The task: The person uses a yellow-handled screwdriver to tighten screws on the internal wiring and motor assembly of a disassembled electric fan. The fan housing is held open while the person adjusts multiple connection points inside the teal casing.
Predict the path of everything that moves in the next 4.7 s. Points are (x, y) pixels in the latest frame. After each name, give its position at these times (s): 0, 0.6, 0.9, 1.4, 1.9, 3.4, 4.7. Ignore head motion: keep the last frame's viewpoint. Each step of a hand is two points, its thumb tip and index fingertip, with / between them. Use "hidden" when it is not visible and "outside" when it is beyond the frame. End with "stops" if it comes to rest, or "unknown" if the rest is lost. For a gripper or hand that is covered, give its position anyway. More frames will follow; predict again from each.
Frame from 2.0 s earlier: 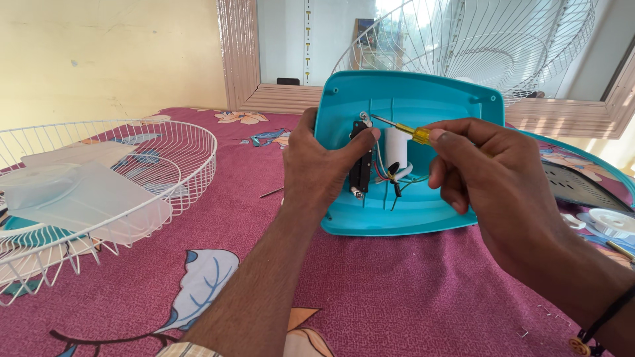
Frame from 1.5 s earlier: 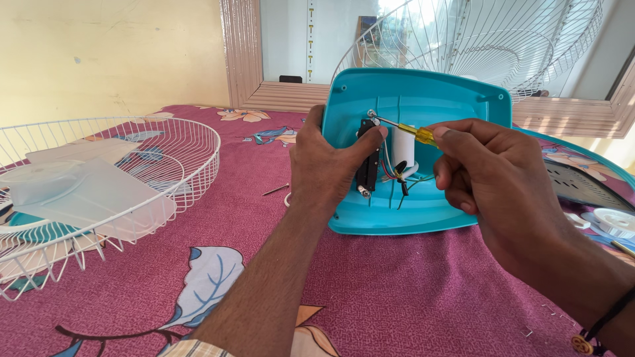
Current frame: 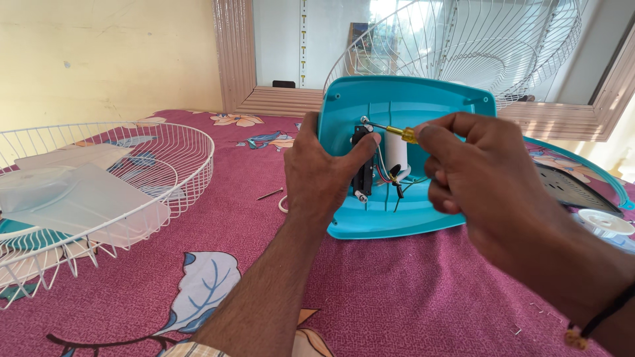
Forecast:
yellow-handled screwdriver: (413, 135) (417, 121) (413, 133) (412, 129) (410, 125) (412, 146) (401, 122)
right hand: (420, 129)/(412, 144) (414, 127)/(417, 128) (412, 141)/(411, 138) (404, 130)/(408, 133) (414, 141)/(402, 125) (424, 135)/(423, 156) (419, 134)/(416, 132)

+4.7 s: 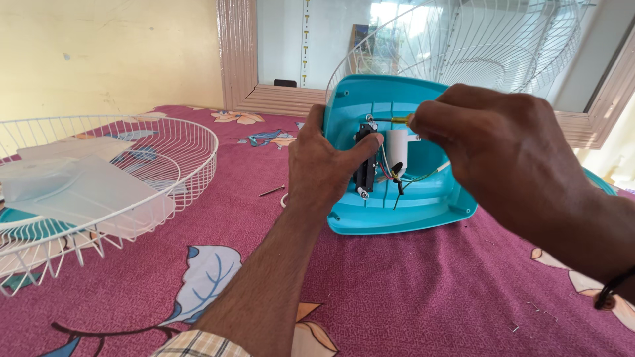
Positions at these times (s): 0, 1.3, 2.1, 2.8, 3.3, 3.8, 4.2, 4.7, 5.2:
yellow-handled screwdriver: (410, 120) (421, 141) (415, 140) (416, 141) (416, 143) (418, 137) (420, 116) (409, 122) (433, 136)
left hand: (380, 139)/(346, 121) (374, 135)/(334, 111) (375, 136)/(335, 110) (376, 134)/(335, 110) (377, 134)/(336, 108) (378, 134)/(340, 106) (379, 137)/(343, 109) stops
right hand: (428, 132)/(424, 131) (446, 141)/(439, 165) (432, 141)/(419, 146) (435, 145)/(420, 149) (432, 147)/(418, 152) (432, 133)/(424, 148) (431, 111)/(427, 117) (430, 142)/(415, 130) (467, 133)/(431, 158)

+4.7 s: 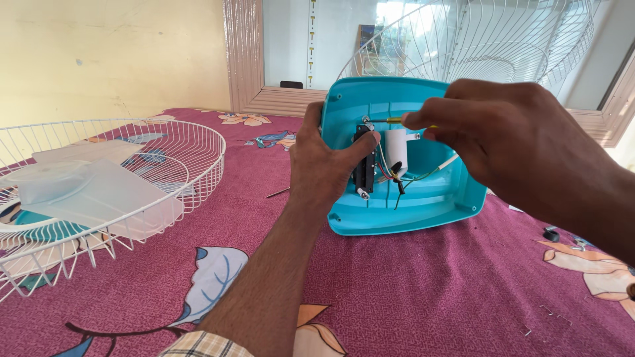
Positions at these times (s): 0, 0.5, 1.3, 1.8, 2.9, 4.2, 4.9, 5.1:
yellow-handled screwdriver: (411, 121) (435, 134) (426, 137) (427, 119) (432, 133) (429, 115) (449, 117) (439, 128)
right hand: (432, 140)/(417, 129) (470, 130)/(434, 156) (453, 125)/(419, 156) (437, 118)/(430, 132) (461, 121)/(444, 139) (440, 100)/(434, 119) (459, 126)/(449, 114) (463, 115)/(444, 138)

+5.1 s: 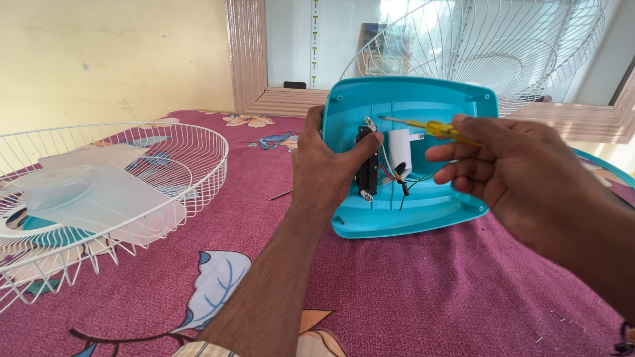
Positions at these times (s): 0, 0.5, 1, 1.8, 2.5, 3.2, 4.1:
yellow-handled screwdriver: (442, 130) (429, 134) (430, 124) (446, 123) (427, 134) (426, 122) (446, 117)
right hand: (466, 116)/(446, 140) (451, 123)/(435, 145) (438, 113)/(428, 130) (446, 133)/(436, 112) (447, 125)/(425, 144) (436, 117)/(430, 129) (458, 121)/(447, 114)

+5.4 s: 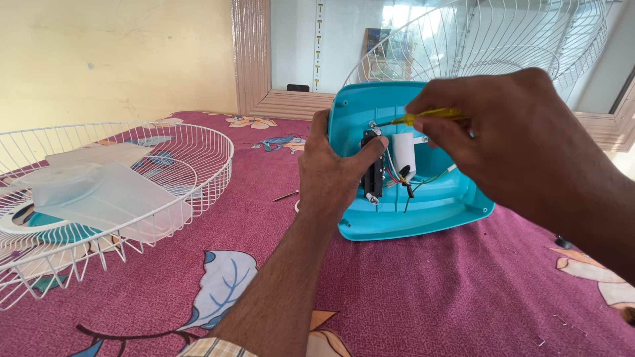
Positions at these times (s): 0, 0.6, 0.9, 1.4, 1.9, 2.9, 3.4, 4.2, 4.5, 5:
yellow-handled screwdriver: (425, 117) (455, 127) (443, 134) (438, 137) (437, 116) (449, 132) (442, 137) (436, 122) (426, 129) (449, 128)
right hand: (428, 124)/(422, 116) (472, 118)/(453, 130) (464, 121)/(446, 146) (454, 126)/(436, 147) (439, 106)/(457, 99) (473, 117)/(452, 141) (470, 123)/(446, 148) (448, 115)/(457, 113) (437, 146)/(426, 142) (470, 126)/(453, 122)

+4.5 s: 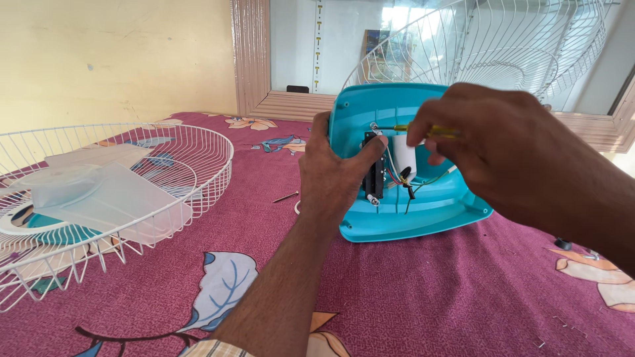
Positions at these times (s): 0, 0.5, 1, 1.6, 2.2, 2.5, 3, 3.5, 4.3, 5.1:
yellow-handled screwdriver: (425, 130) (447, 129) (438, 140) (437, 136) (452, 127) (447, 137) (439, 138) (432, 133) (444, 135) (435, 133)
right hand: (436, 147)/(424, 143) (469, 127)/(452, 123) (465, 127)/(440, 146) (450, 139)/(452, 145) (456, 142)/(454, 124) (463, 126)/(447, 138) (457, 128)/(439, 144) (449, 150)/(436, 136) (458, 128)/(445, 134) (445, 124)/(440, 135)

